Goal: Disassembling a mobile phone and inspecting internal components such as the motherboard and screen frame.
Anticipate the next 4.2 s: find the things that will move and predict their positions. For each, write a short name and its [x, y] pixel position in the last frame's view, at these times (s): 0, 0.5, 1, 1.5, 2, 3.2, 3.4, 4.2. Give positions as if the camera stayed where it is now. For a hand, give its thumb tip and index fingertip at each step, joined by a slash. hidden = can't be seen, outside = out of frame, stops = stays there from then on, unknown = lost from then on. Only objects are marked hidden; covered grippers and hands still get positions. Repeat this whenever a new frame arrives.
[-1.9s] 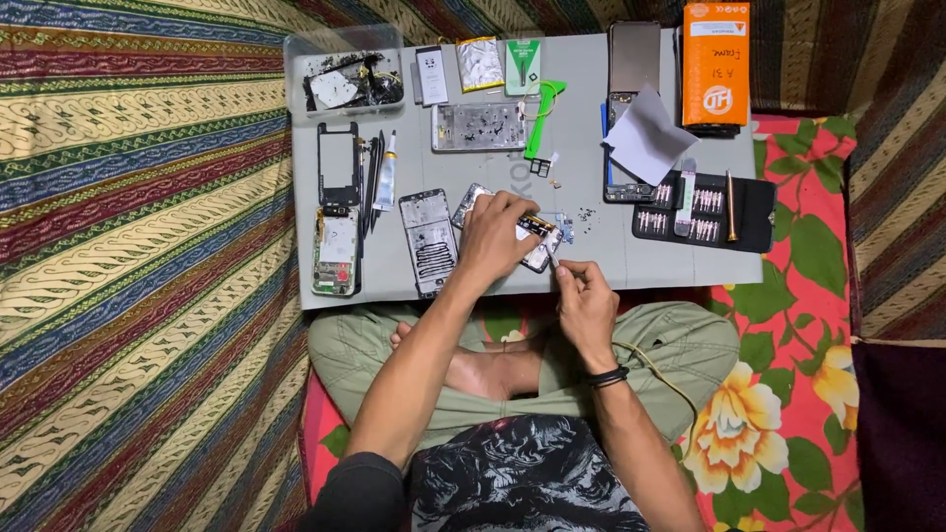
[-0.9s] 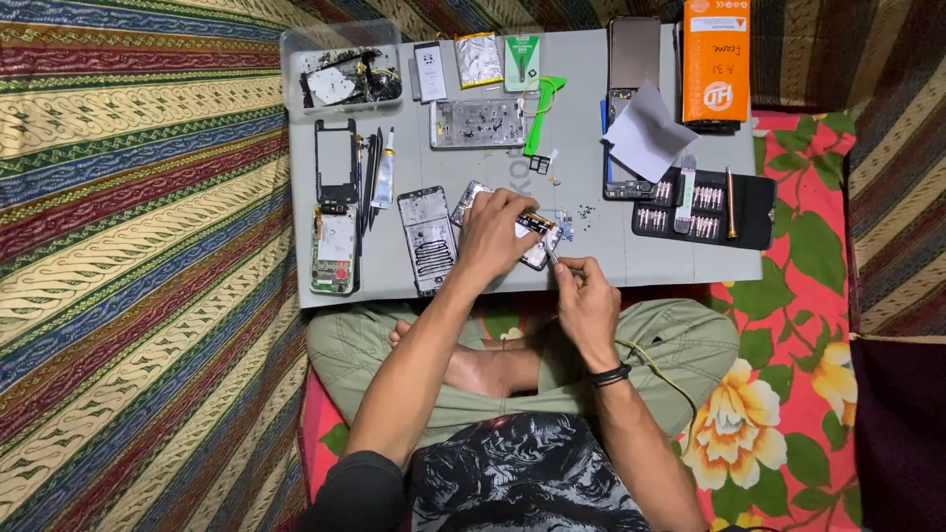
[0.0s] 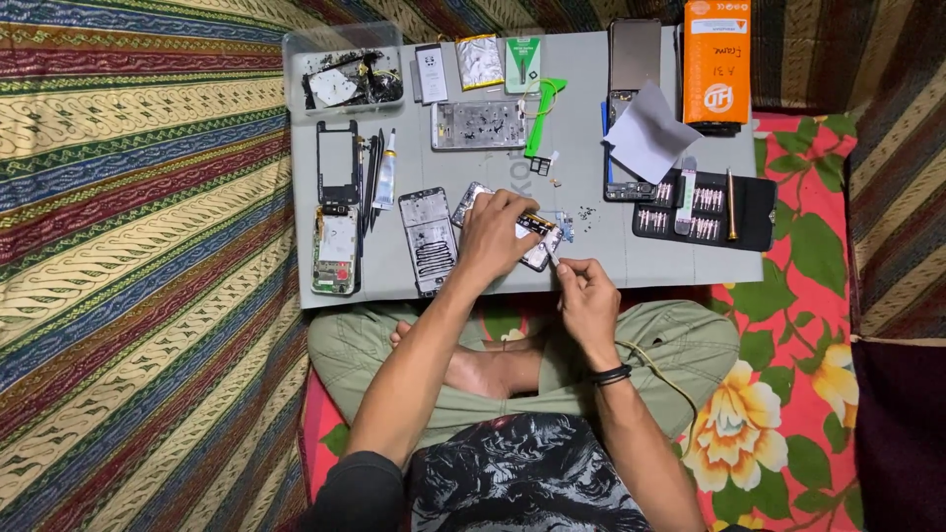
curved metal tweezers: [554, 260] [593, 276] [590, 291] [618, 237] [621, 236] hidden hidden hidden
small white adhesive strip: hidden [575, 247] [562, 272] hidden hidden [519, 277] [519, 280] [530, 304]
left hand: [536, 240]/[536, 211] [539, 240]/[546, 213] [557, 271]/[561, 261] [525, 242]/[531, 240] [516, 251]/[524, 248] [516, 286]/[515, 275] [515, 288]/[516, 274] [526, 307]/[521, 294]
right hand: [563, 270]/[561, 267] [608, 285]/[598, 277] [611, 297]/[602, 287] [628, 250]/[626, 242] [626, 245]/[635, 239] [525, 279]/[529, 270] [526, 282]/[528, 279] [537, 295]/[538, 299]

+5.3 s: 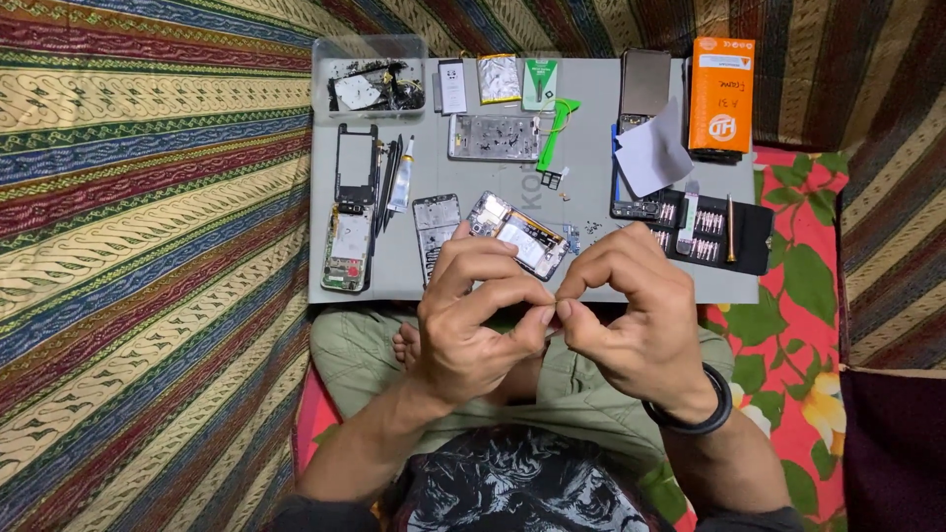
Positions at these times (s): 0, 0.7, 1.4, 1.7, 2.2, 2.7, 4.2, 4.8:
small white adhesive strip: [556, 306] [555, 295] [556, 284] [547, 273] hidden hidden [564, 274] [562, 277]
left hand: [557, 299]/[551, 297] [551, 298]/[545, 288] [551, 284]/[547, 279] [538, 273]/[538, 269] [469, 249]/[467, 243] [493, 244]/[490, 236] [568, 283]/[562, 270] [560, 280]/[559, 266]
right hand: [559, 288]/[563, 305] [562, 296]/[566, 294] [563, 280]/[563, 284] [560, 265]/[559, 272] [619, 147]/[617, 148] [619, 146]/[619, 139] [571, 279]/[570, 281] [570, 283]/[568, 276]

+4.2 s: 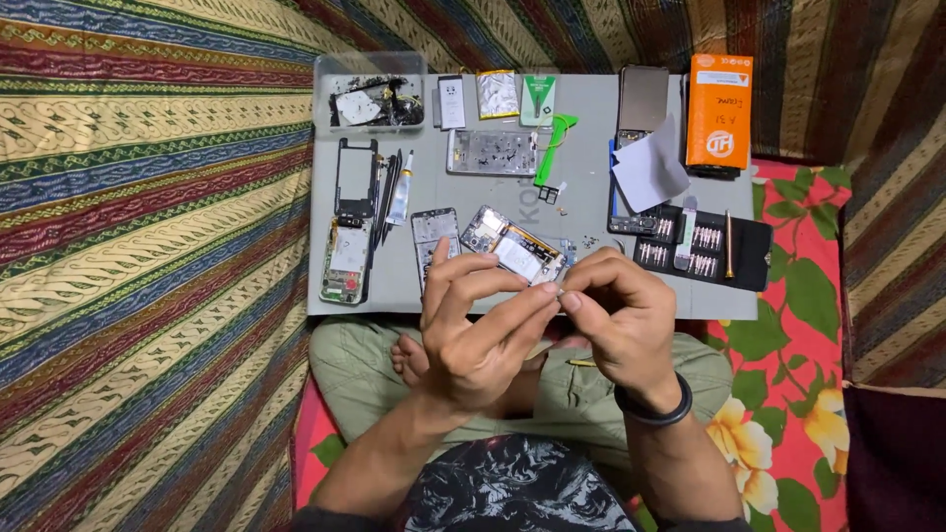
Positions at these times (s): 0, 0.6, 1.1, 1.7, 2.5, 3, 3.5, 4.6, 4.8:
curved metal tweezers: [627, 263] [627, 263] [627, 263] [627, 263] [627, 263] [627, 263] [627, 263] [640, 278] [623, 314]
small white adhesive strip: [559, 290] [556, 293] [557, 301] [556, 302] [565, 304] [562, 303] [560, 297] [537, 295] [542, 314]
left hand: [562, 300]/[555, 287] [554, 297]/[553, 283] [556, 297]/[554, 292] [550, 300]/[550, 297] [560, 319]/[556, 300] [564, 311]/[563, 298] [562, 302]/[562, 291] [540, 300]/[535, 288] [536, 322]/[536, 309]
right hand: [565, 294]/[565, 296] [565, 299]/[563, 291] [563, 295]/[568, 290] [563, 300]/[568, 294] [571, 299]/[579, 302] [570, 299]/[573, 303] [570, 291]/[571, 299] [652, 267]/[656, 262] [637, 331]/[626, 309]

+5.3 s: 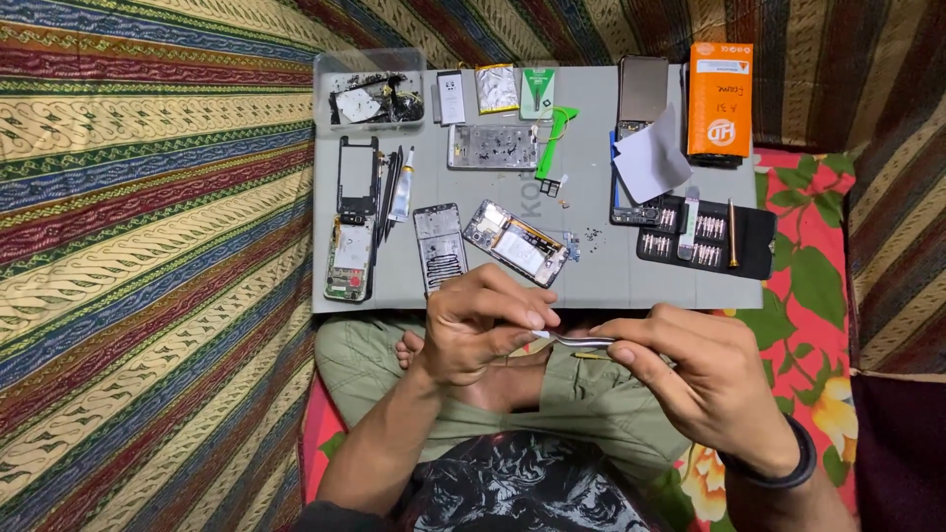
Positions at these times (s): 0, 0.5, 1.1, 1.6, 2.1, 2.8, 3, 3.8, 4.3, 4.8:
curved metal tweezers: [588, 341] [587, 347] [590, 347] [591, 347] [591, 347] [593, 338] [593, 335] [601, 308] [592, 274] [592, 275]
small white adhesive strip: [541, 334] [544, 339] [549, 339] [550, 341] [552, 341] [553, 328] [553, 325] [567, 271] [573, 251] [571, 245]
left hand: [531, 340]/[528, 324] [534, 344]/[532, 330] [538, 345]/[535, 330] [539, 344]/[538, 331] [540, 345]/[540, 330] [548, 342]/[548, 309] [551, 342]/[547, 313] [538, 289]/[531, 265] [511, 282]/[537, 217] [514, 275]/[533, 216]
right hand: [614, 350]/[596, 339] [614, 356]/[599, 345] [618, 354]/[605, 344] [618, 355]/[605, 345] [618, 355]/[605, 346] [617, 346]/[607, 341] [617, 343]/[606, 334] [626, 309]/[604, 313] [602, 282]/[594, 284] [607, 282]/[597, 284]

